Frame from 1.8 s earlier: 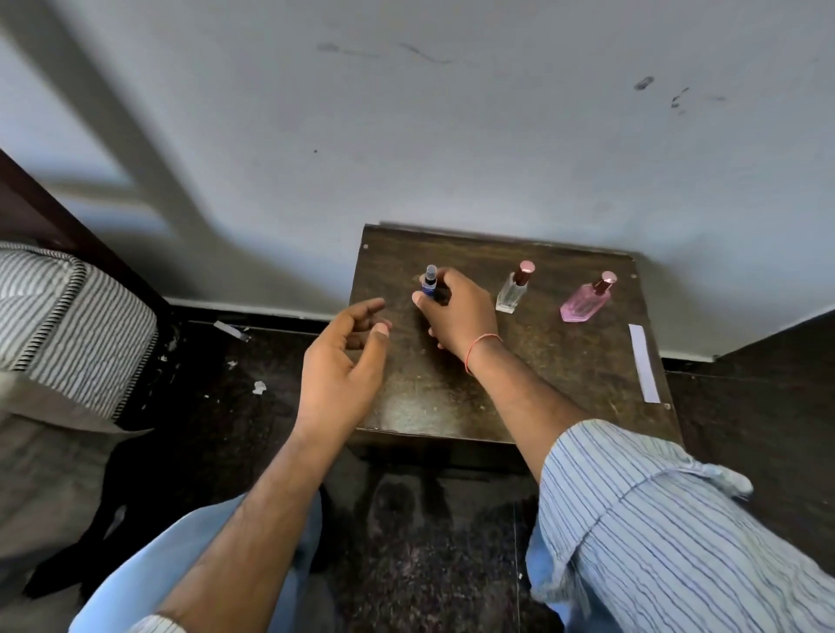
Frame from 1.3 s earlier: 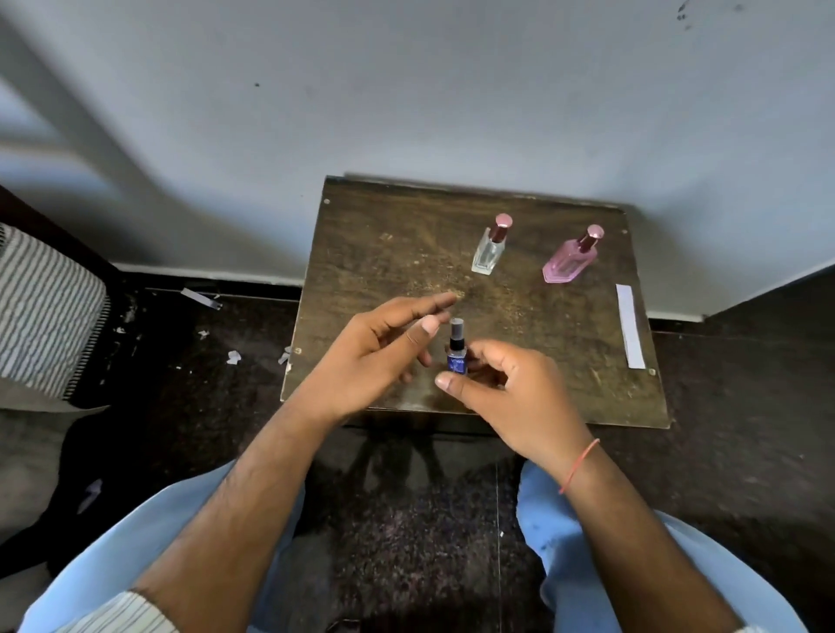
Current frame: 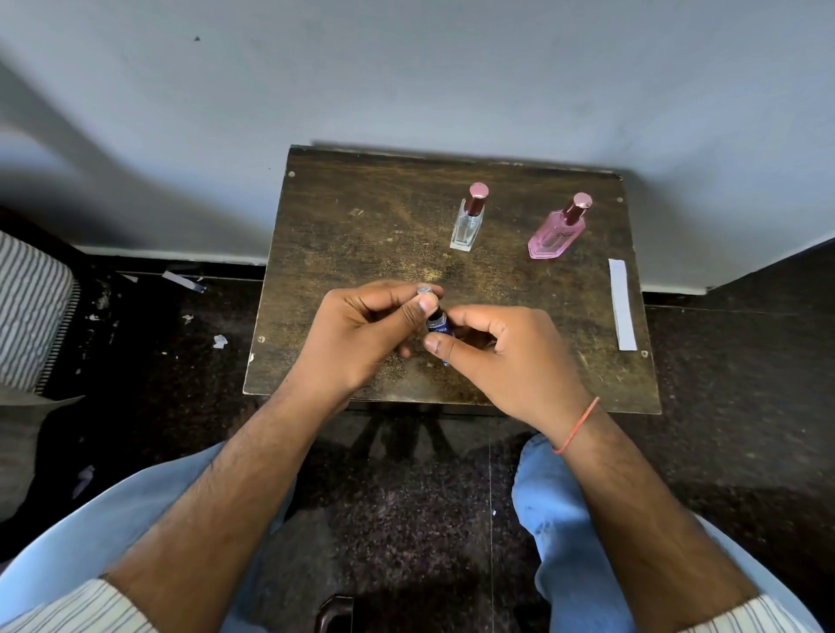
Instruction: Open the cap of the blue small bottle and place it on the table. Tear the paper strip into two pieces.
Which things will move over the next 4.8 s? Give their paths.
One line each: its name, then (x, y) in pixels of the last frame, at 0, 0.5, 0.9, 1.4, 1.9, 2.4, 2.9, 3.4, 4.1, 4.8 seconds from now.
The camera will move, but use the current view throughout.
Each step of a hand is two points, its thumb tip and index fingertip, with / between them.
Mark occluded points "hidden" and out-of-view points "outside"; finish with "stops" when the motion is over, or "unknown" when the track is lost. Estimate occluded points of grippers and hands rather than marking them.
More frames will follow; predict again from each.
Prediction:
small blue spray bottle: (440, 324) (435, 315) (447, 311) (480, 310) (484, 307) (467, 323) (477, 330) (470, 335) stops
small clear plastic cap: (425, 292) (416, 284) (366, 260) (370, 275) (377, 278) (377, 278) (377, 278) (377, 278) hidden hidden
white paper strip: (622, 304) (622, 304) (622, 304) (622, 304) (622, 304) (622, 304) (631, 297) (657, 234) (447, 260) (434, 255)
left hand: (424, 303)/(435, 294) (416, 294)/(426, 286) (372, 268)/(371, 251) (379, 281)/(374, 268) (470, 351)/(459, 275) (465, 344)/(466, 308) (480, 348)/(477, 320) (454, 348)/(468, 310) (440, 292)/(454, 288) (430, 285)/(438, 284)
right hand: (433, 339)/(430, 325) (427, 329)/(432, 322) (440, 327)/(448, 315) (470, 327)/(475, 311) (474, 323)/(478, 308) (564, 300)/(579, 280) (629, 323)/(653, 304) (644, 275)/(668, 261) (470, 310)/(478, 291) (454, 290)/(463, 282)

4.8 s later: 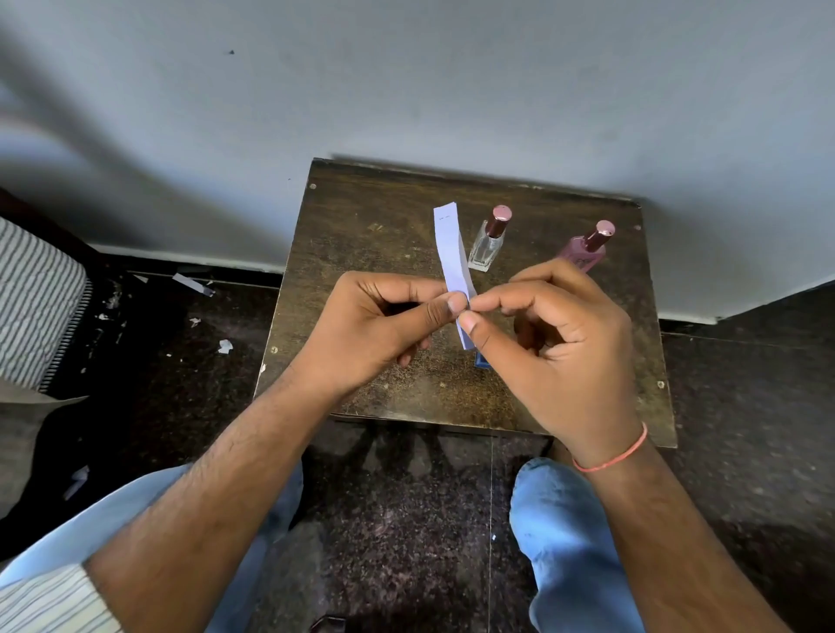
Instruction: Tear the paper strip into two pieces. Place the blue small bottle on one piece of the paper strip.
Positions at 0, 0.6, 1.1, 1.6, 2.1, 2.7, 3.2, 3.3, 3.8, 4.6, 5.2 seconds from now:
small blue spray bottle: (481, 360) (481, 360) (481, 360) (481, 360) (481, 360) (481, 360) (481, 360) (481, 360) (481, 360) (481, 360) (531, 307)
white paper strip: (457, 275) (470, 292) (442, 317) (460, 363) (485, 356) (490, 380) (514, 340) (523, 324) (495, 321) (440, 322) (443, 318)
white paper strip with printed back: hidden hidden hidden hidden hidden (412, 282) (429, 347) (436, 347) (434, 362) stops
left hand: (451, 305)/(459, 304) (448, 300)/(463, 289) (435, 281)/(461, 252) (447, 296)/(466, 303) (449, 290)/(472, 292) (407, 254)/(428, 271) (437, 327)/(438, 287) (437, 328)/(435, 284) (458, 306)/(477, 315) (438, 316)/(438, 328) (444, 311)/(450, 291)
right hand: (476, 311)/(485, 304) (481, 321)/(484, 333) (455, 345)/(450, 329) (460, 316)/(456, 341) (463, 314)/(465, 336) (449, 331)/(465, 358) (517, 304)/(515, 324) (533, 293)/(530, 314) (502, 293)/(504, 306) (495, 376)/(503, 311) (535, 307)/(503, 307)

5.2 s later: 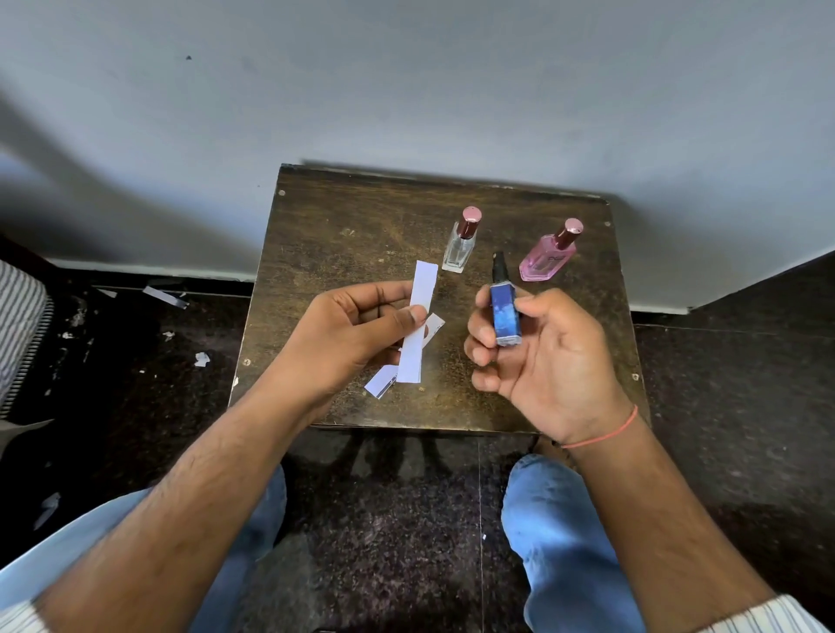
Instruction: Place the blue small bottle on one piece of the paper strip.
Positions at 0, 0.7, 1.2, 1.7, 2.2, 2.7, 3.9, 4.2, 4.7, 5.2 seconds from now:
small blue spray bottle: (504, 308) (506, 335) hidden hidden hidden hidden hidden hidden hidden (530, 294)
white paper strip: (417, 322) (436, 338) (457, 355) (457, 362) (445, 348) (443, 347) (444, 346) (444, 347) (445, 347) (438, 336)
left hand: (418, 315)/(425, 294) (439, 333)/(447, 301) (455, 352)/(470, 315) (457, 360)/(475, 316) (447, 344)/(461, 311) (446, 344)/(460, 306) (447, 344)/(463, 305) (446, 344)/(463, 306) (447, 346)/(462, 307) (438, 334)/(451, 301)
right hand: (508, 307)/(477, 309) (494, 281)/(476, 321) (481, 289)/(514, 356) (483, 282)/(490, 349) (485, 277)/(508, 345) (490, 277)/(516, 348) (488, 288)/(516, 348) (487, 283)/(513, 349) (489, 283)/(513, 348) (515, 301)/(523, 302)

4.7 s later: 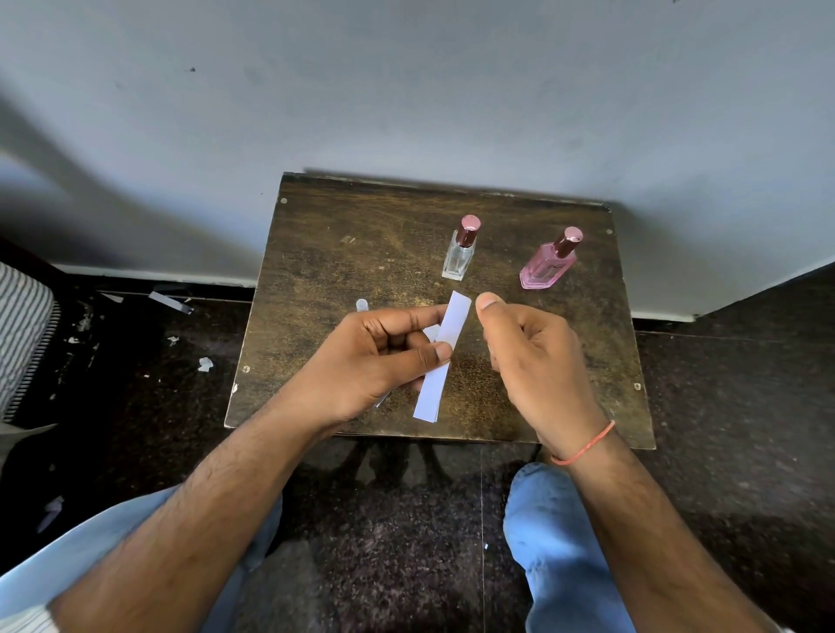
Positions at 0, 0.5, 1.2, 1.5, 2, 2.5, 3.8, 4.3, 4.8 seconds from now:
small blue spray bottle: hidden (528, 303) (508, 335) stops
small clear plastic cap: (361, 305) (361, 305) (361, 305) (361, 305) (361, 305) (361, 305) (331, 302) (322, 298) (324, 296)
white paper strip: (442, 356) (436, 345) (425, 333) (391, 307) (359, 313) (369, 305) (331, 302) (331, 302) (334, 289)
left hand: (444, 355)/(459, 316) (436, 342)/(449, 310) (425, 330)/(436, 307) (390, 309)/(399, 287) (358, 312)/(364, 297) (330, 314)/(331, 289) (323, 311)/(338, 297) (318, 307)/(333, 293) (322, 302)/(336, 287)
right hand: (485, 292)/(511, 357) (513, 310)/(522, 311) (508, 349)/(504, 320) (509, 339)/(534, 281) (379, 342)/(378, 329) (378, 326)/(385, 305) (332, 312)/(346, 298) (335, 314)/(352, 296) (347, 343)/(368, 325)

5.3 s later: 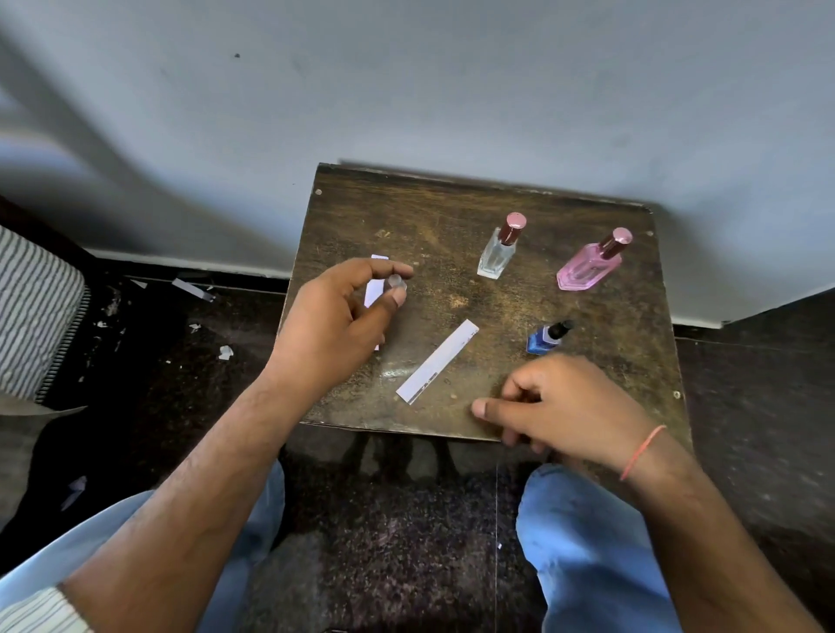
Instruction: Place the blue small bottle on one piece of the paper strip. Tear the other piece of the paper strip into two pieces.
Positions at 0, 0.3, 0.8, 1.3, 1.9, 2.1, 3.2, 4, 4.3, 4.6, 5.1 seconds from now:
small blue spray bottle: (545, 339) (545, 339) (529, 327) (506, 334) (466, 321) (446, 318) (376, 244) stops
small clear plastic cap: (395, 283) (454, 297) (483, 301) (474, 295) (438, 297) (413, 294) (379, 219) stops
left hand: (397, 290)/(408, 277) (451, 307)/(456, 283) (478, 311)/(483, 285) (469, 306)/(474, 281) (432, 310)/(435, 284) (409, 305)/(413, 284) (344, 335)/(349, 287) (344, 329)/(343, 281) (347, 307)/(347, 278) (396, 330)/(390, 318) (455, 358)/(430, 354)
right hand: (473, 404)/(511, 427) (534, 368)/(555, 327) (529, 342)/(533, 320) (506, 344)/(505, 315) (466, 332)/(468, 311) (445, 327)/(444, 308) (381, 254)/(381, 231) (377, 265)/(389, 220) (389, 276)/(400, 228) (427, 315)/(427, 289) (497, 352)/(495, 329)

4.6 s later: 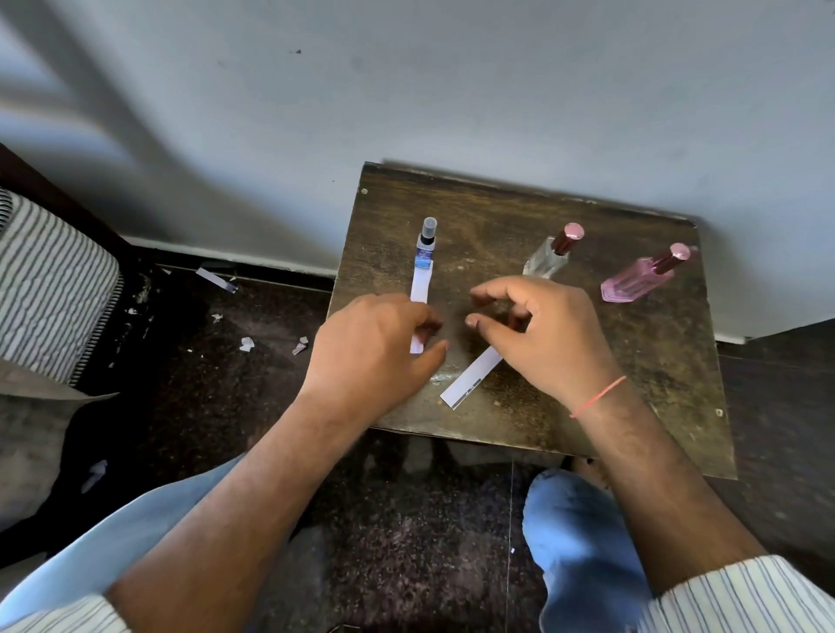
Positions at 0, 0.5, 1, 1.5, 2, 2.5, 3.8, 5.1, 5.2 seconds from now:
white paper strip with printed back: (478, 372) (478, 372) (491, 368) (500, 350) (505, 350) (525, 340) (495, 300) (510, 348) (511, 349)
left hand: (447, 335)/(439, 323) (503, 365)/(475, 360) (509, 355)/(488, 352) (518, 353)/(504, 345) (514, 360)/(505, 353) (541, 335)/(541, 358) (504, 305)/(509, 318) (547, 325)/(544, 343) (549, 325)/(546, 345)
right hand: (475, 321)/(477, 295) (543, 362)/(541, 338) (544, 358)/(544, 330) (520, 353)/(520, 320) (521, 355)/(526, 337) (554, 318)/(563, 304) (539, 326)/(547, 290) (549, 321)/(544, 317) (550, 321)/(545, 314)

